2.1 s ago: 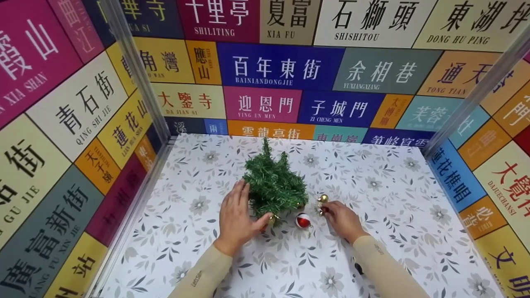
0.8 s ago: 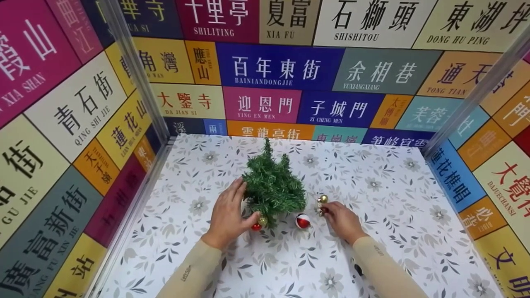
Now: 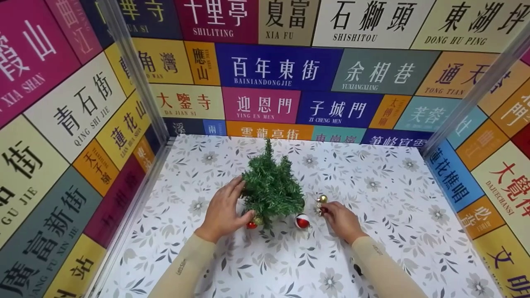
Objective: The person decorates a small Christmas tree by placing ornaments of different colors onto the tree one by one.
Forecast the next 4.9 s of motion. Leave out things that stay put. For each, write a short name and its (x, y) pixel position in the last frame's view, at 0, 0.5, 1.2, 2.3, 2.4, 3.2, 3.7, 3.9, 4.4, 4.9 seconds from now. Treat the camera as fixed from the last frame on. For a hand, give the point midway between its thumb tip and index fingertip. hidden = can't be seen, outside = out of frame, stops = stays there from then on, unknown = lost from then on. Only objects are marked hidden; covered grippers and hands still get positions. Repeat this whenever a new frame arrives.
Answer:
small dark red ball ornament: (323, 210) (323, 211) (325, 210) (312, 211) (311, 211) (299, 214) (292, 217) (288, 218) (284, 220) (283, 225)
right hand: (328, 206) (327, 205) (328, 206) (316, 208) (316, 208) (304, 211) (296, 213) (294, 214) (289, 216) (289, 220)

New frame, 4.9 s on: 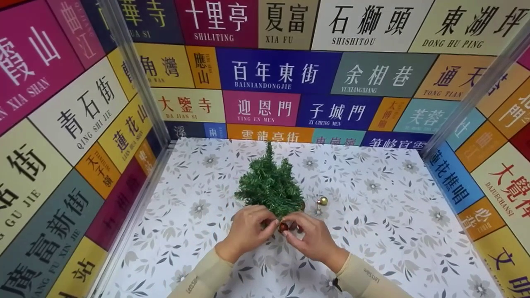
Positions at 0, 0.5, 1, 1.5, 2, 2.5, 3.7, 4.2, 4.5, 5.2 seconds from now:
small dark red ball ornament: (283, 227) (278, 235) (278, 233) (275, 226) (275, 218) (277, 215) (279, 220) stops
left hand: (281, 217) (284, 216) (285, 217) (278, 216) (278, 206) (279, 206) (278, 208) (278, 207) (278, 197) (279, 195)
right hand: (289, 221) (287, 220) (287, 222) (286, 217) (289, 208) (291, 206) (291, 211) (291, 211) (292, 210) (317, 214)

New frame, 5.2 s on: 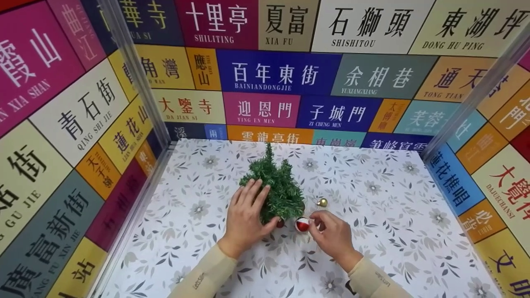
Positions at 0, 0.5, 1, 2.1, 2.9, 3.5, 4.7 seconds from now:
left hand: (278, 197) (279, 198) (278, 197) (277, 198) (275, 198) (271, 198) (264, 197)

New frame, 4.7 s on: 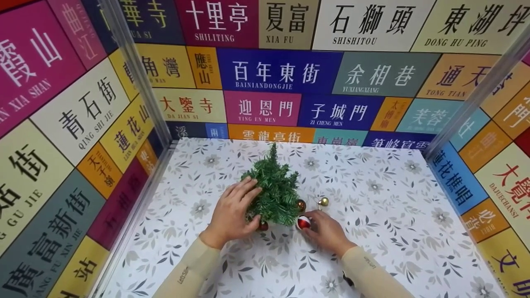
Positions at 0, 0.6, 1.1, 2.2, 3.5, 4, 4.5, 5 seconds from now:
red and white ball ornament: (304, 222) (303, 222) (303, 223) (303, 223) (306, 218) (299, 216) (293, 214) (296, 218)
left hand: (265, 196) (260, 195) (261, 195) (262, 194) (273, 199) (281, 210) (285, 218) (279, 213)
right hand: (308, 218) (308, 218) (308, 218) (306, 218) (310, 215) (305, 210) stops

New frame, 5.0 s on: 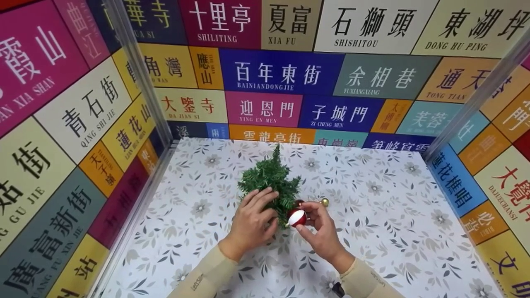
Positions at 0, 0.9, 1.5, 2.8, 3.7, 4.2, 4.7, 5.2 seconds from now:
red and white ball ornament: (296, 218) (287, 233) (282, 243) (285, 238) stops
right hand: (304, 211) (298, 227) (289, 227) (296, 225) (295, 222) (295, 220) (294, 225) (293, 226)

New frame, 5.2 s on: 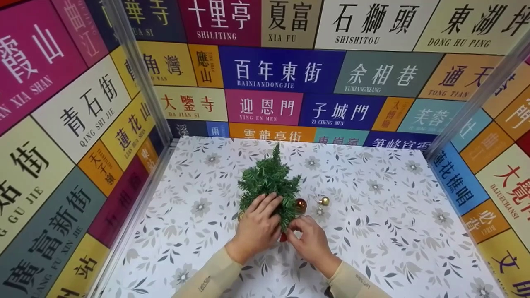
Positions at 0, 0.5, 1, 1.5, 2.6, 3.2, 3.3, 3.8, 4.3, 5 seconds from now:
left hand: (282, 219) (281, 205) (276, 203) (276, 204) (275, 204) (274, 205) (274, 205) (269, 205) (265, 205) (259, 201)
right hand: (293, 225) (296, 225) (305, 224) (315, 224) (331, 195) stops

